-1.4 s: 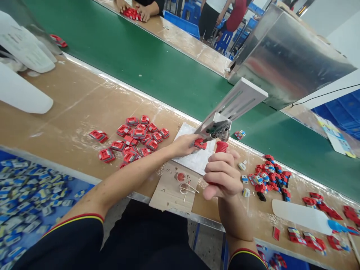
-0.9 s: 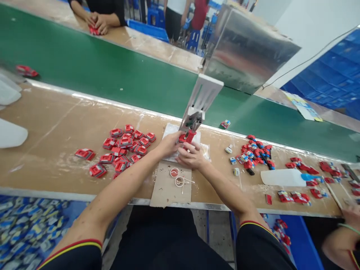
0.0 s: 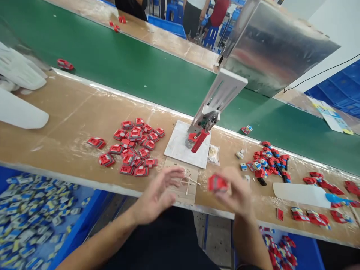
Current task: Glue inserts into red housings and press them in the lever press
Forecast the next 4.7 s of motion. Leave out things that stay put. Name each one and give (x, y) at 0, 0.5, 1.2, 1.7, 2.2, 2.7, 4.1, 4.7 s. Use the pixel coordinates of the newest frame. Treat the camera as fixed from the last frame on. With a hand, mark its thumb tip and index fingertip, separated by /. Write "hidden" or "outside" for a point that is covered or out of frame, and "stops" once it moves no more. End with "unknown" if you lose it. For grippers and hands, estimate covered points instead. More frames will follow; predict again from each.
red housing: (218, 184) (161, 189) (168, 197) (167, 197) (165, 196) stops
wooden glue swab: (192, 181) (190, 182) (176, 199) (172, 197) (175, 196) (174, 194) (175, 192) (173, 195)
left hand: (176, 189)/(182, 166) (163, 194)/(163, 183) (174, 208)/(168, 193) (174, 208)/(167, 194) (173, 207)/(165, 192) (173, 207)/(166, 192) (173, 201)/(166, 192) (172, 202)/(166, 192)
right hand: (212, 176)/(212, 165) (193, 183)/(192, 182) (188, 196)/(189, 197) (179, 195)/(182, 196) (184, 197)/(187, 199) (181, 196)/(182, 199) (181, 193)/(180, 197) (180, 196)/(180, 200)

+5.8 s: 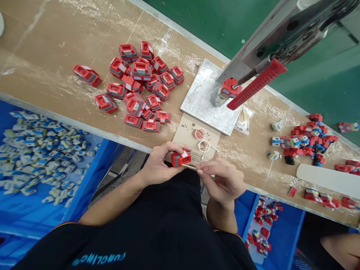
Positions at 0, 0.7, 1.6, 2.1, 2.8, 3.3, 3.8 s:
red housing: (181, 158) (170, 154) (192, 154) (192, 162) (189, 165) (179, 168) (146, 125)
white, blue and yellow insert: (276, 141) (276, 141) (241, 164) (223, 171) (195, 176) (180, 180) (151, 135)
wooden glue swab: (191, 167) (212, 147) stops
left hand: (188, 166)/(183, 156) (179, 163)/(168, 149) (190, 164)/(193, 142) (189, 168)/(197, 148) (198, 208)/(197, 148) (183, 184)/(185, 152) (154, 147)/(140, 117)
right hand: (198, 166)/(200, 172) (213, 150)/(214, 146) (248, 168)/(253, 154) (220, 176)/(228, 162) (186, 184)/(194, 172) (201, 172)/(210, 136) unknown

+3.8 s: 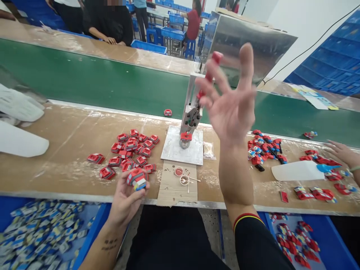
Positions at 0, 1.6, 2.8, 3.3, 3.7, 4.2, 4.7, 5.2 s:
red press lever handle: (209, 75) (216, 81) hidden hidden (193, 135) (188, 138) stops
red housing: (137, 178) (182, 138) (188, 137) (188, 137) (188, 139) (184, 140) stops
red housing: (168, 113) hidden hidden hidden (175, 155) (189, 202) (163, 193) (170, 198)
left hand: (143, 191)/(133, 174) (186, 144)/(184, 135) (190, 143)/(193, 135) (191, 143)/(193, 134) (189, 142)/(191, 135) (168, 179)/(177, 167) (165, 193)/(165, 182) (176, 203)/(170, 189)

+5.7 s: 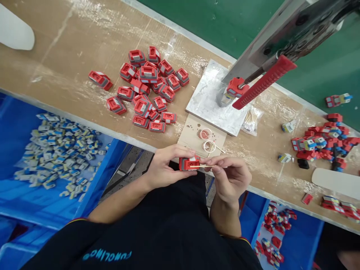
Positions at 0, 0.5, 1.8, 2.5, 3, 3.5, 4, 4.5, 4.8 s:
wooden glue swab: (201, 167) (200, 162) (207, 161) (201, 161) (197, 167) (200, 162) (201, 162) (197, 163) (197, 161)
left hand: (198, 174)/(197, 157) (199, 173)/(198, 157) (194, 163)/(192, 153) (194, 164)/(194, 155) (194, 163)/(193, 156) (193, 162)/(192, 155) (193, 162)/(192, 155) (194, 164)/(193, 156) (194, 164)/(193, 156)
right hand: (212, 165)/(216, 167) (209, 163)/(213, 165) (217, 163)/(219, 167) (209, 163)/(210, 168) (206, 168)/(207, 173) (209, 163)/(211, 171) (209, 161)/(209, 168) (205, 164)/(204, 169) (206, 162)/(205, 168)

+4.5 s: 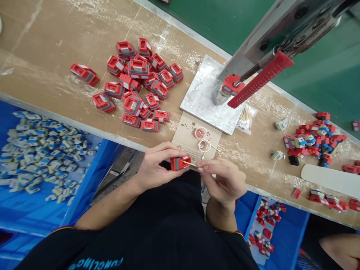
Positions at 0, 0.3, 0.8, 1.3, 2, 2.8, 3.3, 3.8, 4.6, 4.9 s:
red housing: (181, 163) (179, 163) (174, 156) (158, 145) (181, 158) (179, 163) (148, 139) (147, 116) (164, 112) (155, 113)
red housing: hidden (186, 2) (186, 2) (186, 2) (186, 2) (186, 2) (186, 2) outside hidden hidden
white, blue and yellow insert: (280, 125) (280, 125) (280, 125) (288, 126) (227, 202) (193, 185) (133, 152) (147, 119) (169, 129) (164, 124)
wooden glue swab: (191, 164) (192, 162) (209, 147) (213, 147) stops
left hand: (188, 164)/(188, 157) (189, 165)/(188, 156) (183, 166)/(179, 150) (161, 150)/(157, 135) (180, 172)/(185, 143) (188, 194)/(191, 144) (133, 148)/(154, 130) (148, 122)/(147, 106) (159, 115)/(159, 107) (153, 113)/(153, 107)
right hand: (200, 165)/(198, 171) (201, 163)/(200, 170) (213, 151)/(212, 154) (282, 134)/(284, 128) (205, 176)/(201, 162) (177, 170)/(181, 163) (272, 40)/(266, 48) (277, 4)/(272, 9) unknown

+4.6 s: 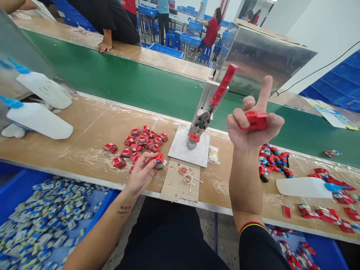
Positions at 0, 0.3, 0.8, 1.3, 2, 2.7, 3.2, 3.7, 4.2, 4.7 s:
red press lever handle: (224, 85) (224, 85) (224, 85) (224, 85) (224, 85) (206, 137) (204, 140) (206, 138) (203, 141) (204, 140)
red housing: (194, 138) (194, 138) (222, 139) (217, 125) (214, 125) stops
red housing: (157, 160) (153, 161) (160, 155) (189, 137) (193, 139) (195, 138) stops
red housing: (254, 120) hidden hidden hidden (233, 129) (204, 154) (200, 158) (204, 150) (200, 157) (203, 156)
left hand: (155, 161)/(155, 158) (152, 161)/(151, 159) (164, 155)/(162, 151) (192, 141)/(190, 133) (196, 143)/(196, 137) stops
right hand: (243, 119)/(236, 98) (206, 145)/(203, 140) (216, 140)/(216, 140) (216, 120)/(217, 116) (225, 131)/(225, 107) (201, 151)/(196, 152) (202, 157)/(191, 153) (207, 149)/(198, 149) (201, 157)/(193, 154) (202, 156)/(196, 153)

